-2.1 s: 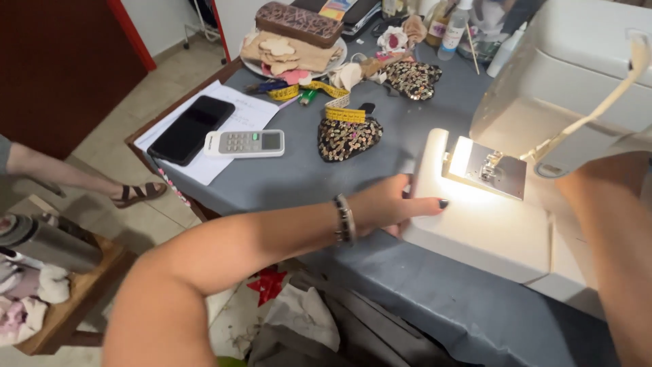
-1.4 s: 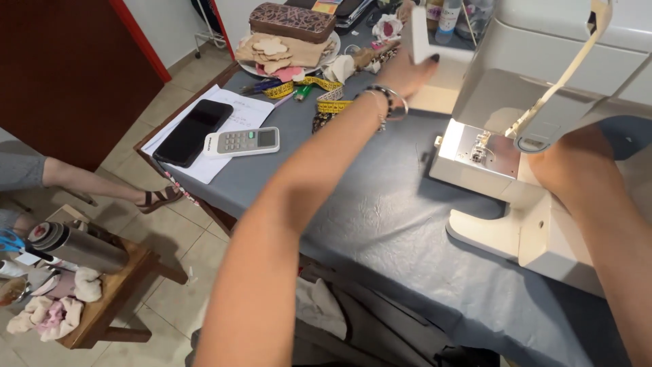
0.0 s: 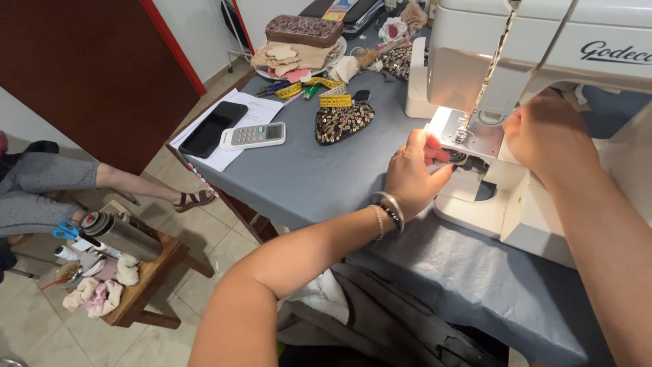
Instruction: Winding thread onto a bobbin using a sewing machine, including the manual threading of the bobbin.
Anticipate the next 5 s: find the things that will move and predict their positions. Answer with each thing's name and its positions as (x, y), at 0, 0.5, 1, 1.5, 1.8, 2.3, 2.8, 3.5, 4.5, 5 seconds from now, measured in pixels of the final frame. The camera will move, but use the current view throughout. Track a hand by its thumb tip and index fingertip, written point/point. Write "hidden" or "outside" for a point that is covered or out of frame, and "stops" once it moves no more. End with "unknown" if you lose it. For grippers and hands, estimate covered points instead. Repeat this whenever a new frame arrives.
metal bobbin case: (455, 158) (439, 162) (389, 206) (370, 182) stops
bobbin with yellow thread: hidden hidden (426, 205) (402, 212) (430, 229) (447, 248) (457, 241) (456, 242) (462, 241) (468, 247)
left hand: (450, 167)/(438, 149) (436, 175)/(418, 165) (385, 201)/(392, 201) (367, 179)/(374, 183) (402, 204)/(414, 185) (440, 249)/(453, 226) (451, 244)/(459, 224) (452, 248)/(462, 229) (450, 247)/(464, 225) (453, 246)/(470, 231)
right hand: (524, 117)/(536, 126) (518, 118)/(530, 123) (438, 217)/(430, 202) (410, 223)/(403, 207) (440, 243)/(447, 209) (459, 264)/(456, 245) (467, 254)/(466, 237) (469, 253)/(465, 242) (482, 246)/(480, 244) (483, 259)/(487, 253)

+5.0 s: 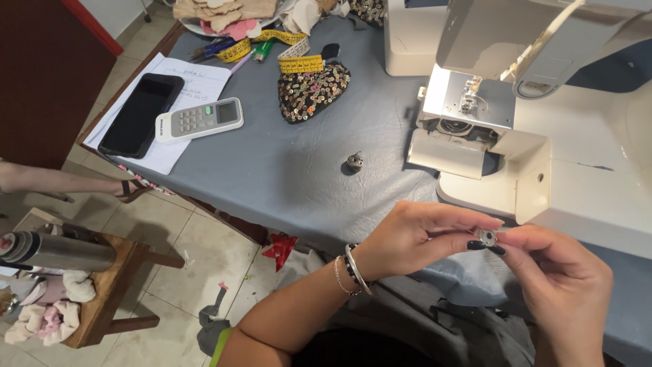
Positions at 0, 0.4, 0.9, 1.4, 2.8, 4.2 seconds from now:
bobbin with yellow thread: (487, 238) (479, 224) (482, 231) (484, 234) (471, 222) (487, 299)
left hand: (475, 242)/(496, 225) (467, 229)/(485, 214) (472, 234)/(484, 220) (472, 239)/(493, 220) (465, 234)/(473, 214) (478, 309)/(493, 289)
right hand: (501, 244)/(505, 238) (500, 246)/(501, 255) (486, 246)/(495, 225) (499, 241)/(502, 243) (524, 255)/(526, 257) (491, 328)/(494, 310)

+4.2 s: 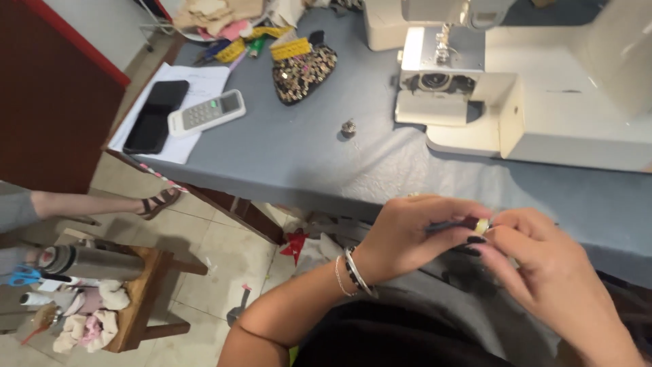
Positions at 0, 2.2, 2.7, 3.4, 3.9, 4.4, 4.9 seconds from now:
bobbin with yellow thread: (481, 226) (310, 217) (359, 233) (345, 233) (354, 232) (362, 229) (357, 234)
left hand: (471, 231)/(481, 209) (310, 222)/(316, 215) (356, 241)/(364, 225) (343, 239)/(349, 222) (349, 236)/(361, 221) (360, 235)/(370, 218) (357, 241)/(363, 224)

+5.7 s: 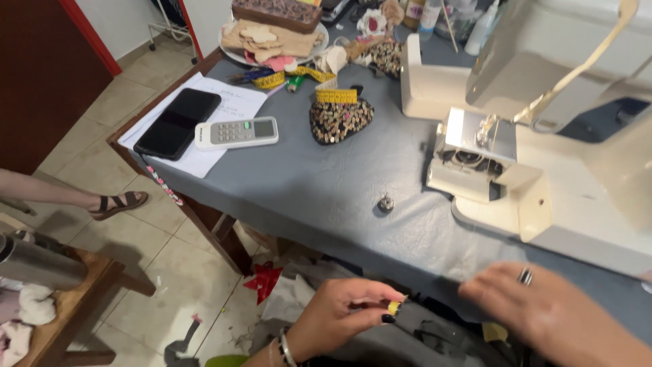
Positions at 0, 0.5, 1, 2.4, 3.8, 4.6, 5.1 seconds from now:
bobbin with yellow thread: (394, 308) (446, 351) (453, 350) (422, 337) hidden outside (413, 347)
left hand: (390, 312)/(402, 298) (439, 355)/(450, 339) (447, 355)/(453, 342) (413, 343)/(422, 321) outside outside/(402, 366) (406, 353)/(413, 340)
right hand: (496, 324)/(462, 286) outside/(453, 365) outside outside unknown

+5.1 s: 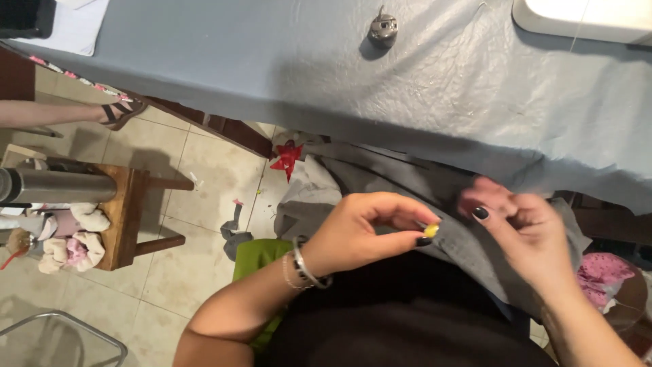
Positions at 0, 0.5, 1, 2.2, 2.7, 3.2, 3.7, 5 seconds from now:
bobbin with yellow thread: (431, 231) (494, 244) (501, 240) (505, 245) (504, 252) (502, 243) (485, 234) (443, 260)
thin white thread: hidden hidden hidden (514, 193) (517, 194) (509, 193) (492, 210) hidden
left hand: (422, 238)/(432, 222) (485, 251)/(482, 227) (488, 245)/(461, 224) (492, 249)/(466, 235) (490, 255)/(464, 237) (489, 247)/(460, 230) (478, 241)/(451, 236) (435, 265)/(439, 242)
right hand: (482, 211)/(477, 216) (505, 262)/(502, 251) (516, 269)/(512, 259) (505, 252)/(510, 247) (523, 233)/(517, 237) (504, 246)/(505, 243) (490, 255)/(509, 218) (446, 267)/(435, 247)

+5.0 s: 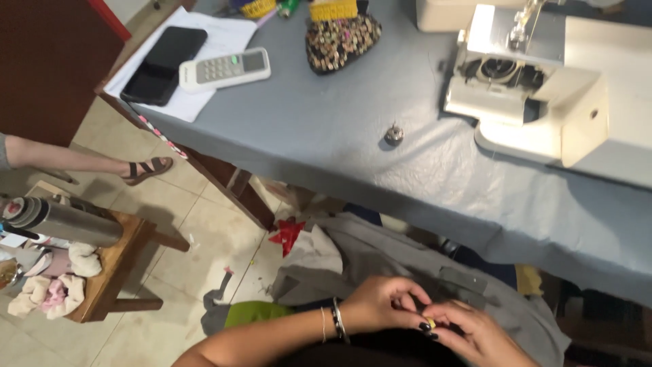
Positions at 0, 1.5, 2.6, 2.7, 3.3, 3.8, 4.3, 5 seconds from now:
bobbin with yellow thread: (431, 324) (412, 320) outside outside (507, 299) (513, 218) (503, 165) (497, 175)
thin white thread: hidden (435, 270) (521, 318) (534, 319) hidden hidden hidden hidden
left hand: (423, 325)/(427, 304) (409, 327)/(409, 313) outside outside (490, 298)/(465, 286) (494, 225)/(468, 207) (489, 176)/(464, 164) (481, 184)/(436, 168)
right hand: (433, 335)/(423, 314) (429, 332)/(426, 320) outside outside (517, 329)/(503, 318) (522, 251)/(516, 237) (514, 187)/(515, 176) (509, 149)/(506, 142)

